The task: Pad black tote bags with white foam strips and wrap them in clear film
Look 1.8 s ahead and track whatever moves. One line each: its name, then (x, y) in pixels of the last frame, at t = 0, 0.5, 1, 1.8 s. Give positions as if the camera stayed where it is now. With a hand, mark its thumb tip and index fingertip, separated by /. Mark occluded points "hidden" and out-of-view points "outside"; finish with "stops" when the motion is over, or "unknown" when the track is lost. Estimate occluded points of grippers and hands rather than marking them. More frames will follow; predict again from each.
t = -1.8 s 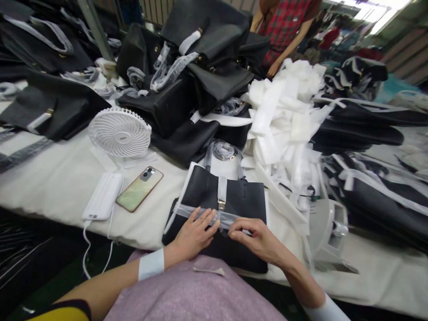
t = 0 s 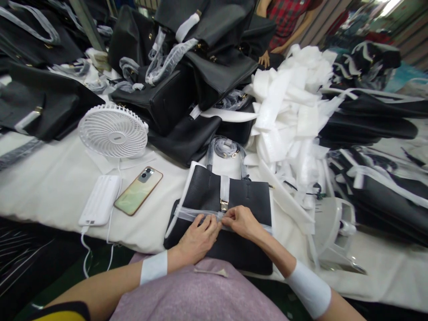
right hand: (223, 219)/(225, 226) (227, 219)/(228, 214) (240, 223)/(243, 222) (239, 224)/(243, 220)

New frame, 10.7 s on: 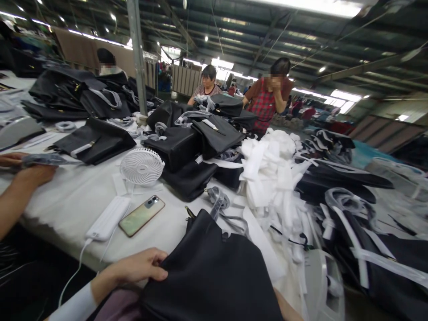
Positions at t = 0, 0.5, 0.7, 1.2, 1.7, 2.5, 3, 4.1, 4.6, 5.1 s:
black tote bag: (214, 276) (201, 273) (201, 273) (205, 227) (201, 221) (199, 216) (201, 220) (206, 245) (201, 244) (185, 238)
left hand: (168, 277)/(168, 277) (166, 244)/(159, 255) (177, 200)/(175, 209) (192, 183)/(185, 184) (188, 181)/(182, 183) (207, 191)/(203, 194) unknown
right hand: (259, 287)/(257, 288) (269, 251)/(269, 253) (246, 214)/(244, 212) (216, 199)/(215, 192) (215, 204)/(211, 195) (219, 197)/(217, 192) (221, 193)/(218, 189) (253, 260)/(247, 259) (241, 248)/(236, 252) (211, 215)/(203, 204)

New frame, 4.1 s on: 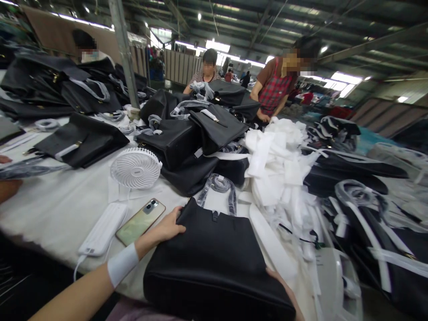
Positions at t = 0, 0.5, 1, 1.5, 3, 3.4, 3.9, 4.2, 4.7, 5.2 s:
black tote bag: (215, 263) (209, 264) (191, 259) (172, 250) (175, 232) (181, 238) (212, 262) (212, 257) (217, 260) (215, 263)
left hand: (186, 231)/(186, 209) (201, 231)/(200, 223) (186, 217)/(184, 210) (188, 218)/(188, 209) (200, 205)/(198, 204) (199, 196)/(193, 206) (197, 213)/(198, 211) (194, 210)/(191, 212) (187, 230)/(183, 204) (182, 231)/(177, 206)
right hand: (266, 269)/(258, 266) (251, 256)/(245, 257) (217, 221)/(207, 209) (205, 223)/(191, 228) (200, 199)/(199, 195) (223, 220)/(222, 213) (249, 235)/(250, 238) (246, 232)/(247, 228) (264, 264)/(264, 255) (263, 270)/(259, 261)

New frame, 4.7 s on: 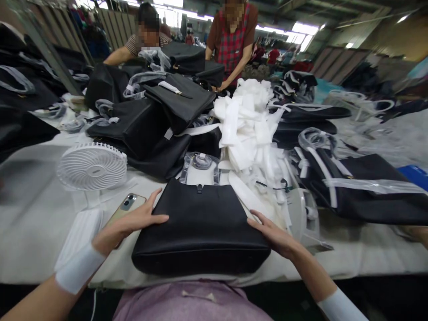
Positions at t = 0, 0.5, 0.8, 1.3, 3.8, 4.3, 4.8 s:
black tote bag: (202, 227) (201, 229) (205, 230) (203, 234) (204, 214) (202, 226) (200, 231)
white foam strip: hidden hidden hidden hidden (304, 63) (203, 208) (204, 222)
left hand: (170, 211)/(164, 188) (167, 213)/(158, 192) (140, 254)/(156, 217) (164, 220)/(162, 224) (203, 238)/(211, 218) (191, 221)/(196, 211) (163, 214)/(170, 220)
right hand: (246, 216)/(247, 209) (247, 221)/(244, 215) (261, 251)/(251, 226) (242, 224)/(243, 237) (288, 151)/(281, 151) (231, 212)/(227, 210) (244, 215)/(240, 225)

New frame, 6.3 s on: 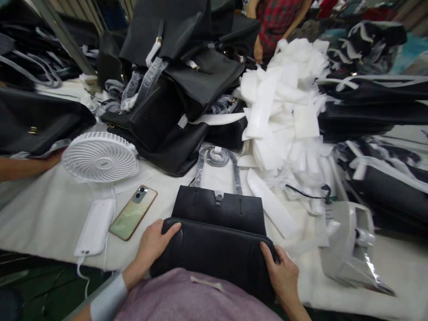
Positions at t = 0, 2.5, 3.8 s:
black tote bag: (215, 245) (217, 250) (217, 220)
clear film strip: hidden (259, 275) (229, 227)
left hand: (178, 222)/(169, 230) (247, 256)/(251, 230) (185, 199)/(176, 182)
right hand: (263, 244)/(266, 248) (319, 274)/(301, 253) (253, 211)/(256, 213)

